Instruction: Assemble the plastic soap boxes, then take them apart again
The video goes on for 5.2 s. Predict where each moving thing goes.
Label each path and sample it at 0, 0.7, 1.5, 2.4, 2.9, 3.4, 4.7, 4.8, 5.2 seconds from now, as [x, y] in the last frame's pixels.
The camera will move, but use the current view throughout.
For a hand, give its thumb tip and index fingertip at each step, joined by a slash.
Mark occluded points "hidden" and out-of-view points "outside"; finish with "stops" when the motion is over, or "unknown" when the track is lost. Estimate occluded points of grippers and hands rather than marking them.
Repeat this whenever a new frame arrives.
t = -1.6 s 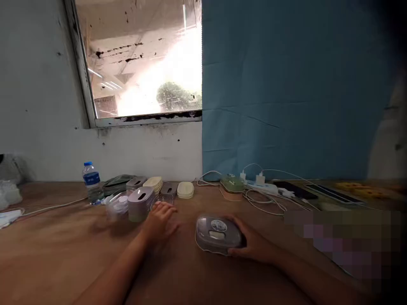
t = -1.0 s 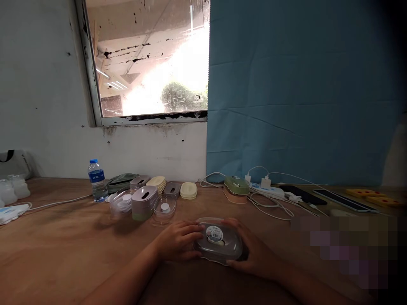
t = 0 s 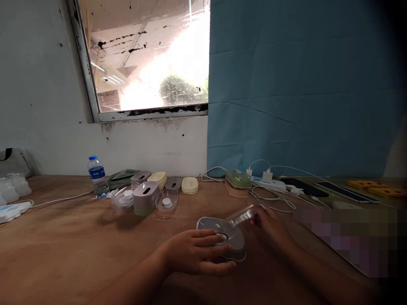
clear plastic soap box lid: [238, 219] [214, 209] [167, 198] stops
gray slotted soap box shell: [221, 236] [221, 236] [221, 236] [220, 239] [217, 240] [216, 239] [201, 185] [191, 172] [178, 177]
cream soap box tray: [228, 258] [228, 258] [228, 258] [219, 256] [217, 255] [216, 256] [216, 242] stops
left hand: [219, 264]/[231, 266] [205, 233]/[211, 231] [168, 204]/[173, 203] [188, 229]/[193, 212] [205, 269]/[208, 214] [204, 267]/[208, 215] [197, 199]/[198, 191] [189, 182]/[189, 177] [179, 183]/[179, 183]
right hand: [250, 205]/[247, 205] [240, 208]/[233, 212] [237, 214]/[235, 223] [237, 268]/[221, 223] [236, 272]/[219, 233] [235, 274]/[220, 242] [234, 223]/[233, 207] [232, 232]/[228, 215] [235, 250]/[226, 238]

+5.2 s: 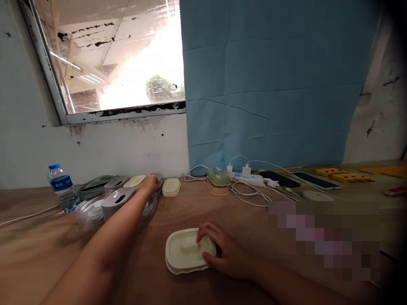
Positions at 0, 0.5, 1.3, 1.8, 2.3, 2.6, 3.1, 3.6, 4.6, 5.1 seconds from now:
cream soap box tray: [190, 250] [191, 249] [190, 250] [190, 249] [190, 222] [172, 181] [166, 184] stops
clear plastic soap box lid: [219, 174] [219, 174] [219, 174] [219, 174] [219, 174] [219, 174] [219, 174] [219, 174] [219, 173] [190, 229]
green slotted soap box shell: [219, 178] [219, 178] [219, 178] [219, 178] [219, 178] [219, 178] [219, 178] [219, 178] [219, 177] [192, 237]
left hand: [159, 186]/[158, 186] [159, 189]/[157, 187] [158, 189]/[157, 186] [167, 198]/[174, 194] [152, 233]/[159, 228] [157, 240]/[164, 231] [157, 236]/[162, 228] [158, 236]/[162, 228] [156, 233]/[159, 227] [167, 258]/[171, 219]
right hand: [209, 257]/[199, 244] [207, 256]/[199, 248] [207, 256]/[200, 250] [222, 263]/[199, 258] [205, 237]/[198, 234] [176, 193]/[174, 190] [170, 190]/[171, 182] unknown

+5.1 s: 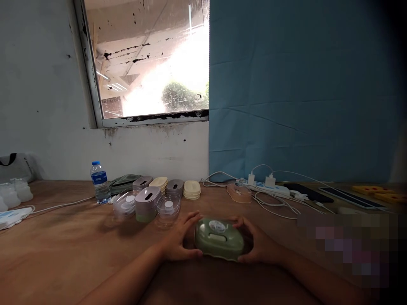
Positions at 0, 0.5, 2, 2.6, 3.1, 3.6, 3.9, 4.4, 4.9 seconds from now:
clear plastic soap box lid: [219, 231] [209, 228] [219, 210] [166, 204] [165, 202] [169, 201] stops
green slotted soap box shell: [219, 240] [214, 257] [217, 245] [212, 246] [211, 250] [207, 240] [216, 246] [216, 240] [215, 236]
cream soap box tray: [218, 256] [214, 276] [218, 262] [215, 259] [214, 259] [206, 256] [215, 263] [215, 254] [213, 253]
left hand: [201, 254]/[202, 219] [196, 230]/[199, 227] [203, 270]/[211, 248] [204, 264]/[210, 245] [202, 263]/[211, 245] [200, 257]/[205, 245] [201, 266]/[206, 252] [202, 254]/[204, 224] [199, 258]/[199, 216]
right hand: [239, 259]/[235, 229] [243, 285]/[223, 221] [227, 222]/[225, 222] [167, 206]/[168, 202] [166, 209]/[167, 205] [207, 246]/[202, 235] [233, 275]/[215, 226] [230, 260]/[217, 231] [228, 263]/[215, 233]

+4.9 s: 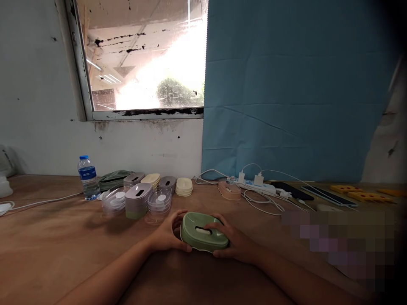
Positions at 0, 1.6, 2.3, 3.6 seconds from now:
green slotted soap box shell: [204, 232] [164, 173] hidden [167, 179]
cream soap box tray: [202, 248] [194, 223] [196, 221] [198, 201]
left hand: [188, 254]/[190, 212] [190, 247]/[192, 242] [189, 245]/[193, 243] [191, 220]/[196, 218]
right hand: [215, 258]/[205, 229] [166, 176]/[167, 176] unknown

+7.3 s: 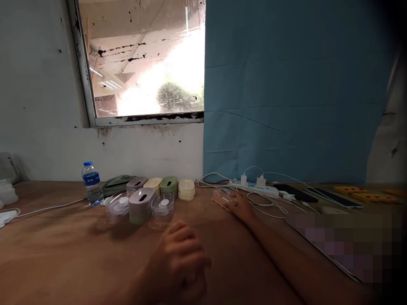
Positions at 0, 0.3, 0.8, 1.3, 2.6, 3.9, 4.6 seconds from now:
clear plastic soap box lid: [225, 195] [210, 215] [204, 231] [215, 209] [165, 199] stops
pink slotted soap box shell: [225, 199] [210, 222] [206, 243] [208, 241] [206, 241] [208, 188] [187, 176]
cream soap box tray: hidden [210, 234] [206, 258] [209, 258] [205, 258] [205, 270] [205, 268]
left hand: [203, 278]/[209, 276] [196, 230]/[194, 211] [196, 252]/[194, 219] [194, 233]/[199, 221] [179, 215]/[181, 203] [185, 233]/[190, 234] [178, 274]/[198, 258]
right hand: [225, 203]/[229, 197] [220, 230]/[222, 217] [219, 251]/[219, 233] [237, 209]/[230, 208] [221, 262]/[209, 228] [214, 199]/[213, 192] [187, 186]/[184, 179]

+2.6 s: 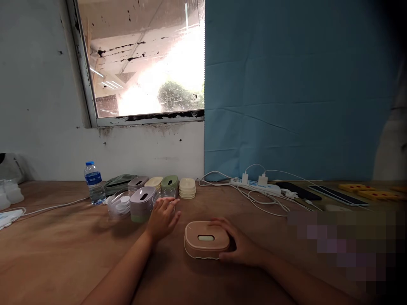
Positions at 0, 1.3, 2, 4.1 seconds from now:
pink slotted soap box shell: [207, 239] [209, 187] [188, 175] [185, 205]
cream soap box tray: [205, 255] [205, 267] [205, 265] hidden
left hand: [179, 213]/[181, 201] [186, 231]/[190, 232] [179, 271]/[198, 255] [194, 224]/[192, 225]
right hand: [221, 259]/[210, 226] [214, 197]/[214, 190] [188, 184]/[185, 177] unknown

